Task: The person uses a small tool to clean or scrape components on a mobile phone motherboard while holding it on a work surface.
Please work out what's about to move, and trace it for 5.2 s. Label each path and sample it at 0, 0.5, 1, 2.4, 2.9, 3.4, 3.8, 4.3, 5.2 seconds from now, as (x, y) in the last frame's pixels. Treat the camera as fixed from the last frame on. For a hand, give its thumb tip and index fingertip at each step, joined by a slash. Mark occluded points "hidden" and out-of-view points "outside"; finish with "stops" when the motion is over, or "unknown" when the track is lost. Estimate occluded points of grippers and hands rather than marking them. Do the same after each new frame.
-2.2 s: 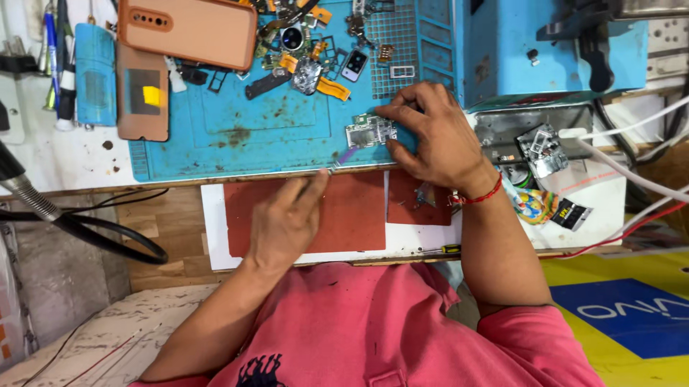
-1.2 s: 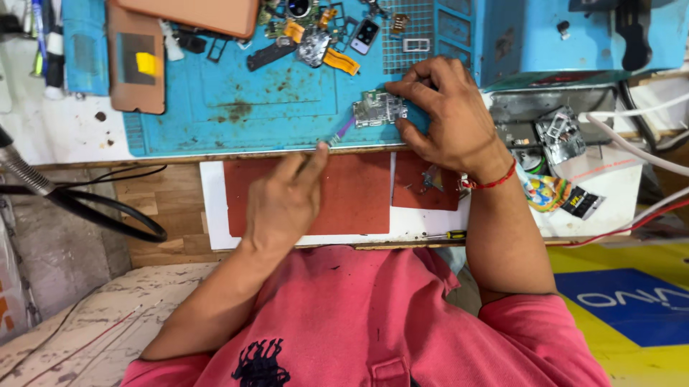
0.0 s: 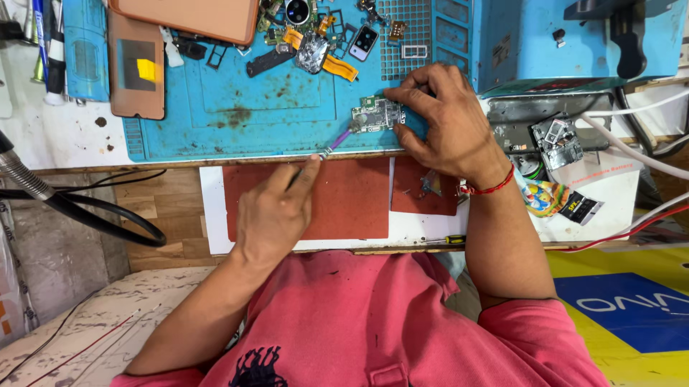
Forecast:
purple toothbrush: (333, 146) (339, 134) (350, 162) (390, 149) (384, 147) (412, 134) (390, 145) (415, 130) (413, 133)
left hand: (304, 186)/(318, 155) (313, 182)/(325, 151) (334, 192)/(352, 183) (355, 136)/(358, 121) (361, 140)/(362, 127) stops
right hand: (400, 130)/(389, 95) (402, 131)/(389, 95) (393, 146)/(396, 103) (410, 189)/(402, 136) (422, 186)/(404, 146) (437, 170)/(422, 124) (427, 191)/(415, 132) (430, 170)/(418, 127) (428, 168)/(422, 127)

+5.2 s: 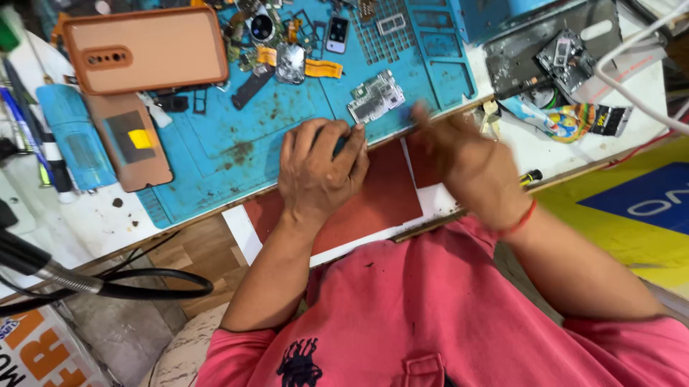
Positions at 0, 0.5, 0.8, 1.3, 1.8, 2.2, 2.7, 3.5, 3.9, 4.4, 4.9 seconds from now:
purple toothbrush: (411, 112) (413, 93) (397, 119) (409, 126) (416, 109) (400, 127) (396, 123) (372, 128) (380, 134) (386, 119) (388, 120)
left hand: (363, 141)/(362, 126) (360, 139)/(358, 130) (358, 137)/(357, 128) (358, 139)/(358, 128) (363, 140)/(363, 129) (366, 142)/(364, 130) (361, 143)/(359, 129) (363, 141)/(361, 128) (357, 137)/(355, 125) (340, 97)/(359, 86) (328, 101)/(351, 74)
right hand: (436, 142)/(419, 103) (438, 147)/(415, 103) (431, 156)/(406, 124) (452, 159)/(426, 121) (438, 147)/(419, 105) (446, 147)/(416, 107) (439, 157)/(404, 125) (410, 164)/(379, 135) (422, 172)/(390, 140) (427, 169)/(392, 132) (422, 165)/(394, 127)

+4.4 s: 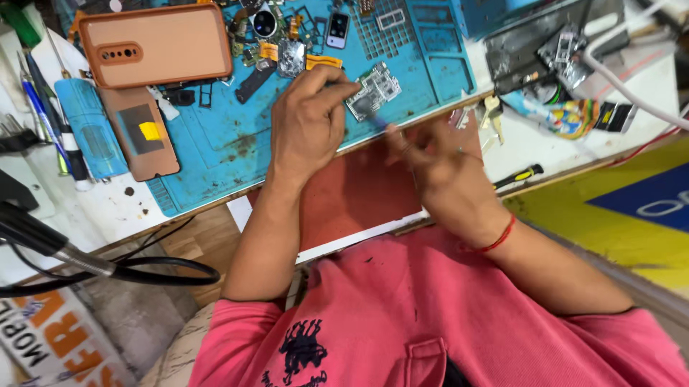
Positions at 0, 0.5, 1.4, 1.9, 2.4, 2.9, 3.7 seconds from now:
purple toothbrush: (382, 124) (384, 124) (396, 101) (400, 93) (396, 102) (386, 111) (421, 104)
left hand: (337, 102)/(355, 92) (325, 106)/(347, 80) (331, 110)/(349, 85) (332, 103)/(350, 80) (357, 124)/(360, 79) (339, 120)/(346, 85) (361, 149)/(356, 144)
right hand: (423, 172)/(388, 136) (418, 169)/(391, 131) (423, 157)/(396, 122) (424, 152)/(397, 112) (420, 149)/(400, 114) (414, 153)/(389, 121) (447, 154)/(423, 116)

